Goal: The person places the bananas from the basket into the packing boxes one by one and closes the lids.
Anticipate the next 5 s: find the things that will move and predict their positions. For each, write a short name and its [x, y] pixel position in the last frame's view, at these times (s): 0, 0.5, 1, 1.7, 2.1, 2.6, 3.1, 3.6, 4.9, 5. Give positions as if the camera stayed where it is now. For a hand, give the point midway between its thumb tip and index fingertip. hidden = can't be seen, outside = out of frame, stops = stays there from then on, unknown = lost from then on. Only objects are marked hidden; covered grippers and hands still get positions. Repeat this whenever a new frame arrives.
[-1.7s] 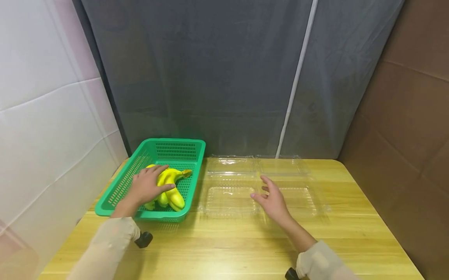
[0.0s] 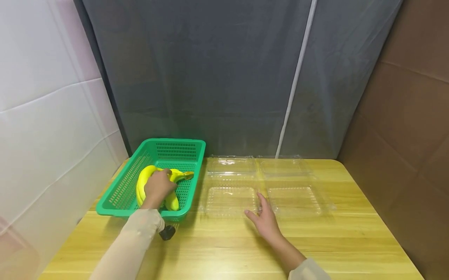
yellow banana bunch: [171, 184] [169, 177] [169, 166] [189, 158] [205, 158] [228, 166] [236, 176] [239, 184] stops
left hand: [163, 178] [161, 172] [159, 161] [180, 157] [196, 161] [215, 170] [220, 178] [224, 184] [221, 188] [219, 189]

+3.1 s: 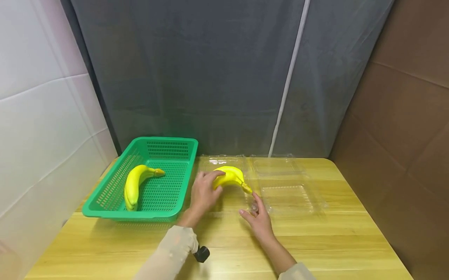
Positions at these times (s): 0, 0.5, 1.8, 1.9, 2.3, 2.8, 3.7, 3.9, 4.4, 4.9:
yellow banana bunch: [229, 176] [232, 184] [231, 187] [230, 187] stops
left hand: [212, 178] [216, 184] [214, 188] [212, 189] [203, 193] [194, 195] stops
right hand: [237, 199] [237, 199] [237, 200] [238, 200] [239, 198] [238, 193] [238, 169] [238, 168] [239, 167] [241, 165]

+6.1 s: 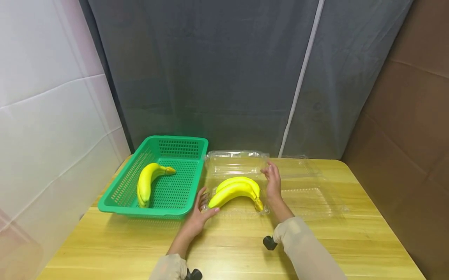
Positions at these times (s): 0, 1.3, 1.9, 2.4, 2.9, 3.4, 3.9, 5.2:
left hand: [203, 197] [199, 195] [198, 194] [198, 196] [197, 194] stops
right hand: [259, 164] [253, 172] [247, 180] [248, 180] [251, 179] [252, 187] [253, 191] [252, 191]

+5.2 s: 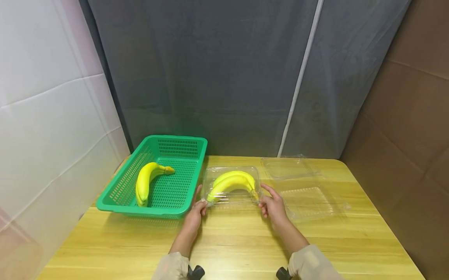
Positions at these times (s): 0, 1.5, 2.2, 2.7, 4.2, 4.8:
left hand: [194, 192] [195, 189] [197, 188] [205, 186] [139, 170] [144, 177]
right hand: [251, 190] [253, 190] [254, 188] [259, 186] [322, 180] [327, 186]

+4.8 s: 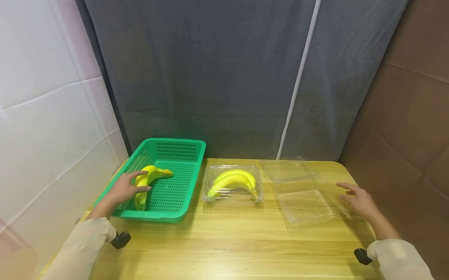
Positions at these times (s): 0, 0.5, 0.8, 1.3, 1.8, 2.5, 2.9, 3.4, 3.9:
yellow banana bunch: [146, 180] [146, 180] [147, 180] [147, 181] [148, 180] [156, 164] [169, 159] [183, 160] [189, 155]
clear plastic clamshell box: [300, 193] [299, 194] [296, 193] [289, 194] [283, 194] stops
left hand: [142, 180] [142, 180] [142, 180] [141, 181] [140, 179] [146, 165] [157, 160] [171, 162] [176, 158]
right hand: [327, 189] [325, 193] [321, 194] [314, 196] [308, 198] stops

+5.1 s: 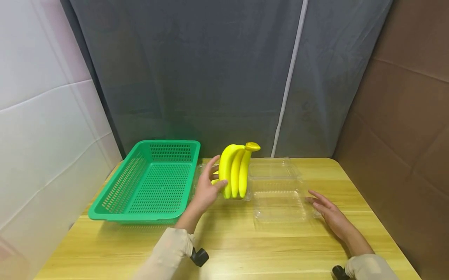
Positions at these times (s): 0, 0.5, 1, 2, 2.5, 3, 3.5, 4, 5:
yellow banana bunch: [235, 167] [257, 175] [268, 179] [286, 194] stops
left hand: [214, 167] [237, 174] [249, 179] [267, 195] [259, 200] [248, 204] stops
right hand: [301, 196] [302, 196] [302, 196] [301, 196] [301, 196] [301, 196] [304, 194] [304, 180] [295, 170]

